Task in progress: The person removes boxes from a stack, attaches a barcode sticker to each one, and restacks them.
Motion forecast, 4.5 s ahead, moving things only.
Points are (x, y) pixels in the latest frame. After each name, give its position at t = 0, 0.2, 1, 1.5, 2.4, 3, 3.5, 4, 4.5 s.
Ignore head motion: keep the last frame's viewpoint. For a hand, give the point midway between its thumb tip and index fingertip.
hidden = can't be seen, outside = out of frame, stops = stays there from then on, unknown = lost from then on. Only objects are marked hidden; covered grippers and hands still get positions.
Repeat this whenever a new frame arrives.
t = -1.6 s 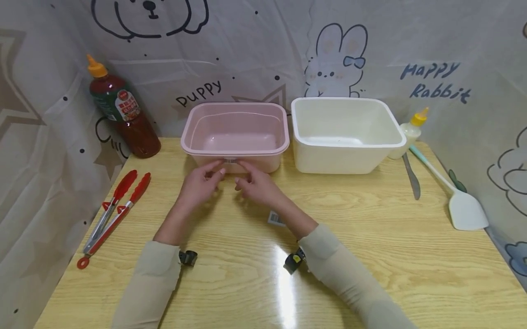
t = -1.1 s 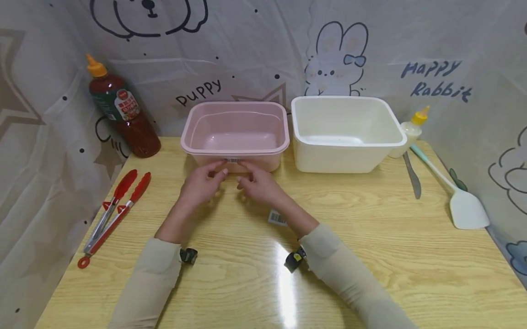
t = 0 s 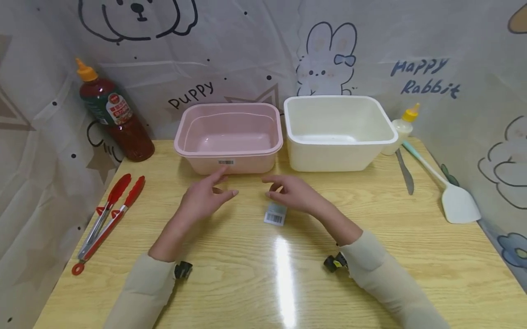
barcode sticker: (274, 218) (274, 218) (276, 214) (283, 204) (284, 196) (283, 193) (287, 193) (292, 185) (295, 182)
light blue sticker backing paper: (276, 213) (276, 213) (276, 213) (285, 203) (285, 197) (283, 200) (284, 203) (285, 203) (280, 212)
left hand: (233, 177) (245, 184) (266, 190) (274, 193) (277, 194) (275, 195) (277, 199) (276, 201) (273, 209)
right hand: (264, 187) (271, 195) (279, 212) (285, 200) (286, 193) (286, 192) (289, 189) (296, 182) (300, 180)

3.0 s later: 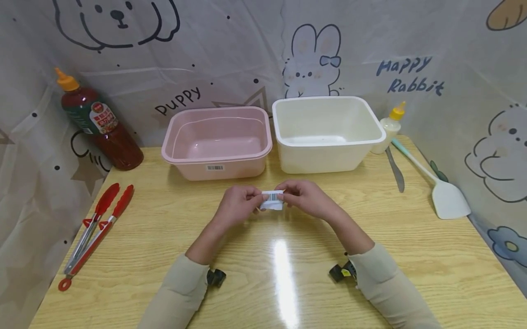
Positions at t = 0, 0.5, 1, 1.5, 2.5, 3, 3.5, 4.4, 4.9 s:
barcode sticker: (273, 196) (277, 196) (282, 187) (285, 184) (310, 174) (323, 168) (331, 163) (332, 157) (330, 157)
light blue sticker backing paper: (273, 204) (274, 207) (274, 206) (270, 216) (279, 221) stops
left hand: (265, 198) (268, 203) (267, 205) (265, 213) (299, 177) (313, 174) (322, 172) (324, 167) (323, 166)
right hand: (276, 195) (279, 191) (286, 185) (290, 182) (317, 170) (329, 165) (335, 161) stops

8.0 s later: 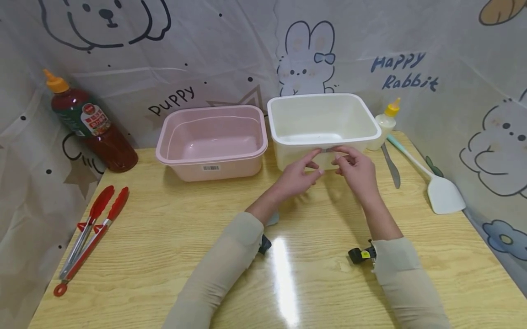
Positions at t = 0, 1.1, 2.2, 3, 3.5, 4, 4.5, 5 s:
left hand: (321, 159) (321, 160) (321, 162) (322, 160) (322, 160) (323, 159) (321, 158) (291, 158)
right hand: (332, 153) (330, 155) (328, 157) (334, 153) (333, 152) (330, 151) (327, 153) (351, 143)

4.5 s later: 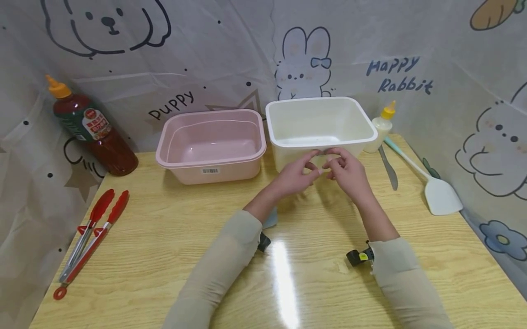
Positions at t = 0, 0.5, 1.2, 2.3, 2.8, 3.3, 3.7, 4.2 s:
pink plastic box: (212, 146) (212, 146) (212, 146) (214, 146) (213, 146) (213, 146) (213, 146) (232, 146)
white plastic box: (319, 133) (319, 133) (319, 133) (318, 135) (318, 135) (321, 133) (330, 117) (317, 89)
barcode sticker: (324, 153) (324, 153) (324, 153) (324, 153) (323, 154) (326, 151) (335, 136) (328, 109)
left hand: (319, 160) (288, 160) (175, 136) (177, 144) (177, 145) (177, 145) (178, 145) (197, 144)
right hand: (324, 155) (348, 145) (366, 117) (361, 120) (365, 121) (367, 115) (380, 100) (377, 67)

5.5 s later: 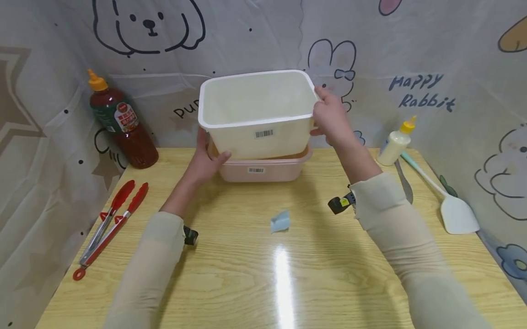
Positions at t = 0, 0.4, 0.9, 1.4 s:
white plastic box: (259, 114) (257, 122) (256, 129) (259, 133)
barcode sticker: (263, 133) (259, 143) (257, 153) (258, 158)
left hand: (217, 133) (210, 122) (212, 132) (214, 138)
right hand: (312, 97) (306, 114) (304, 127) (302, 134)

